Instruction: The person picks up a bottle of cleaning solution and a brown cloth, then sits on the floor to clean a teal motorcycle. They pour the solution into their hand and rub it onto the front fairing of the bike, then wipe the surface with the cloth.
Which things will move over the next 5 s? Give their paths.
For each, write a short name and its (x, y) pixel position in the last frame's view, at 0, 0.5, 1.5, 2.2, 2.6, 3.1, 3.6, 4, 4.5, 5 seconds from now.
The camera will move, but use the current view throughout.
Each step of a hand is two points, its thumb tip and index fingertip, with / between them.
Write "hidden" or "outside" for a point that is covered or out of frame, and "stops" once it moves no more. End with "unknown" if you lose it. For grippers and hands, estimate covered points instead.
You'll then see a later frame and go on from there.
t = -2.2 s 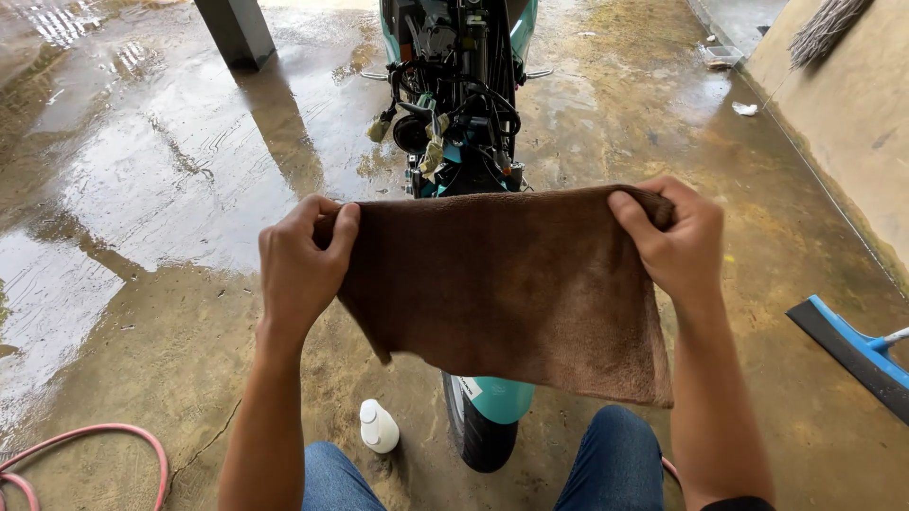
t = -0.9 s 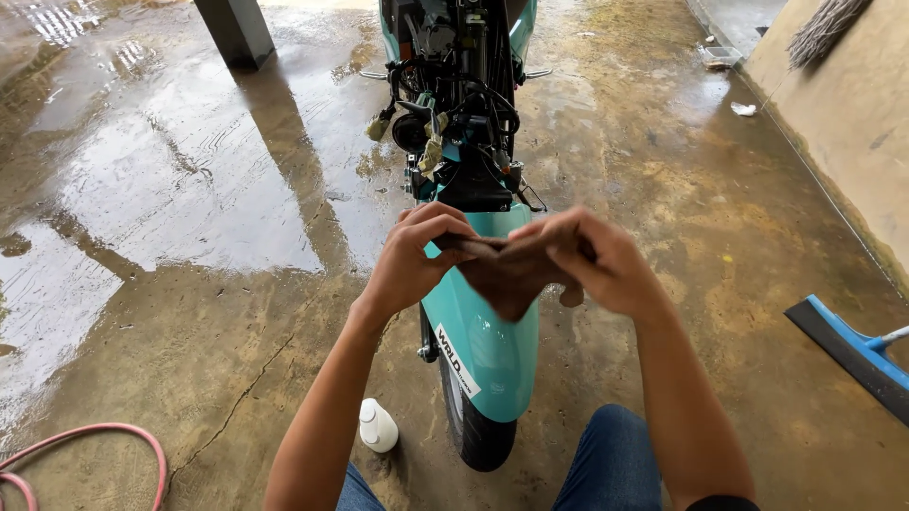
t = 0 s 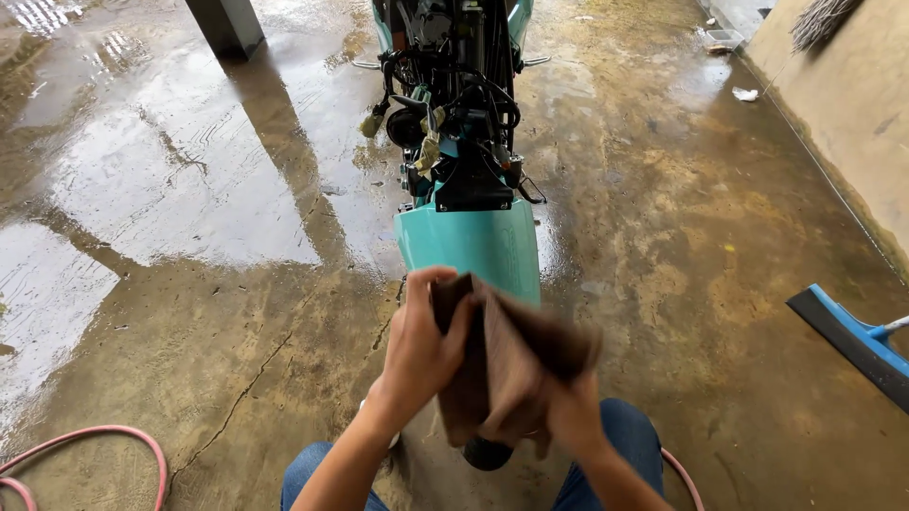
brown cloth: (508, 362) (501, 327) (506, 330) (461, 303) (456, 334) (535, 270) (519, 243) (511, 312) (516, 244) (514, 233)
left hand: (470, 304)/(446, 275) (489, 303)/(485, 254) (453, 293)/(460, 285) (403, 299)/(412, 291) (409, 296)/(417, 289) (450, 299)/(460, 294) (451, 289)/(457, 276) (474, 296)/(467, 273) (495, 297)/(474, 265) (495, 293)/(466, 259)
right hand: (540, 368)/(541, 336) (476, 357)/(486, 304) (497, 341)/(498, 296) (440, 344)/(428, 322) (427, 383)/(433, 360) (540, 243)/(543, 231) (522, 221)/(518, 194) (515, 315)/(516, 272) (522, 234)/(521, 202) (513, 214)/(513, 187)

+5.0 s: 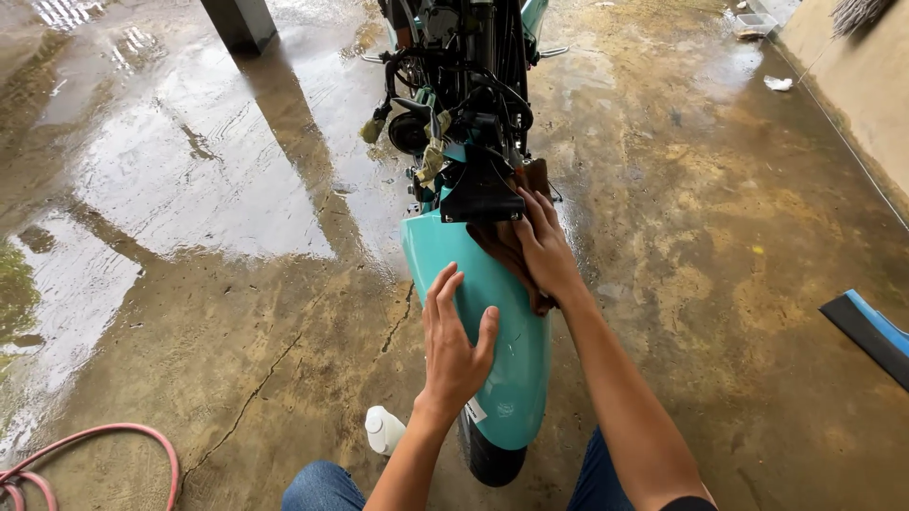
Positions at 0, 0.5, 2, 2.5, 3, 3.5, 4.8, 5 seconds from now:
brown cloth: (517, 238) (498, 252) (512, 254) (510, 399) (529, 259) (506, 245) (459, 336) (418, 258)
left hand: (493, 308)/(462, 271) (487, 292)/(459, 275) (502, 300)/(492, 258) (478, 380)/(474, 351) (475, 367)/(468, 333) (450, 382)/(448, 333) (507, 355)/(460, 303) (433, 252)/(413, 221)
right hand: (516, 218)/(516, 188) (477, 239)/(479, 217) (512, 231)/(513, 203) (477, 431)/(480, 387) (537, 245)/(536, 213) (501, 233)/(507, 203) (515, 396)/(528, 349) (501, 402)/(524, 356)

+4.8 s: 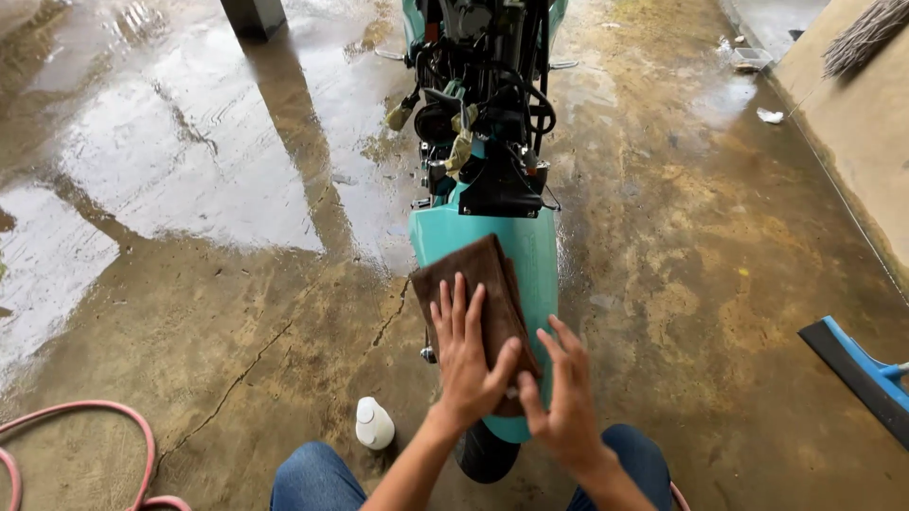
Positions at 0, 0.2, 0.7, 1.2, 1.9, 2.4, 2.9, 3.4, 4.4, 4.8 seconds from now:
brown cloth: (473, 315) (435, 241) (475, 355) (467, 325) (472, 342) (432, 223) (504, 357) (455, 288) (520, 373) (533, 286)
left hand: (518, 337)/(477, 284) (451, 235)/(431, 206) (499, 373)/(475, 324) (490, 339)/(468, 295) (495, 355)/(470, 309) (449, 216)/(430, 191) (546, 385)/(545, 340) (484, 294)/(462, 252) (487, 410)/(509, 396) (480, 335)/(489, 320)
right hand: (523, 376)/(540, 332) (508, 382)/(534, 339) (564, 381)/(534, 348) (569, 376)/(539, 346) (580, 382)/(552, 344) (579, 379)/(559, 336) (584, 381)/(566, 344) (521, 274)/(522, 263) (493, 385)/(532, 322) (536, 267)/(545, 231)

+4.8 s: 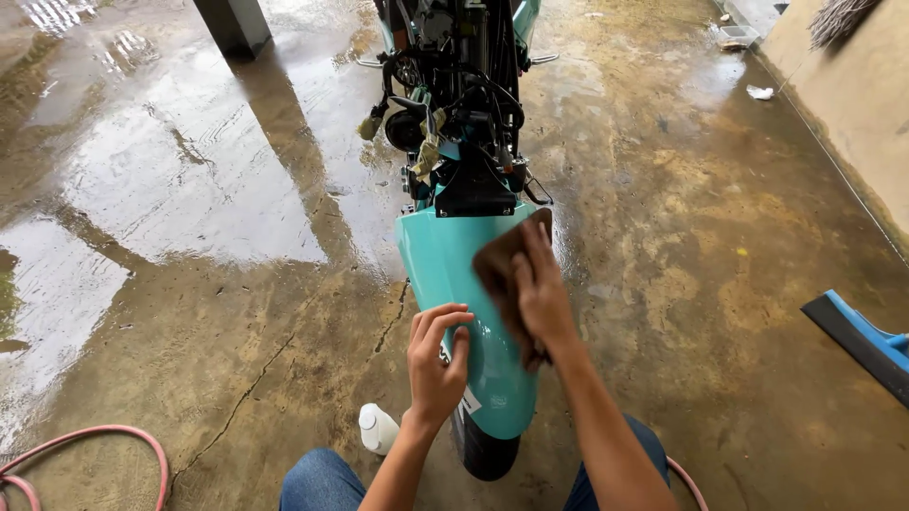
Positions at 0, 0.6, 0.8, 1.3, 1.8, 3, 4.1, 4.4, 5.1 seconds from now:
brown cloth: (517, 281) (527, 252) (493, 290) (487, 257) (504, 346) (519, 329) (542, 251) (523, 342) (524, 356)
left hand: (465, 334)/(472, 319) (453, 336)/(457, 329) (430, 335)/(433, 325) (425, 338)/(434, 333) (416, 322)/(430, 319) (461, 332)/(466, 322) (462, 323)/(477, 319) (458, 329)/(469, 321) (462, 329)/(478, 323)
right hand: (518, 262)/(525, 226) (527, 218)/(531, 198) (446, 302)/(444, 253) (436, 250)/(450, 207) (463, 371)/(449, 338) (505, 352)/(494, 312) (547, 217)/(546, 211) (493, 348)/(509, 295) (490, 362)/(519, 307)

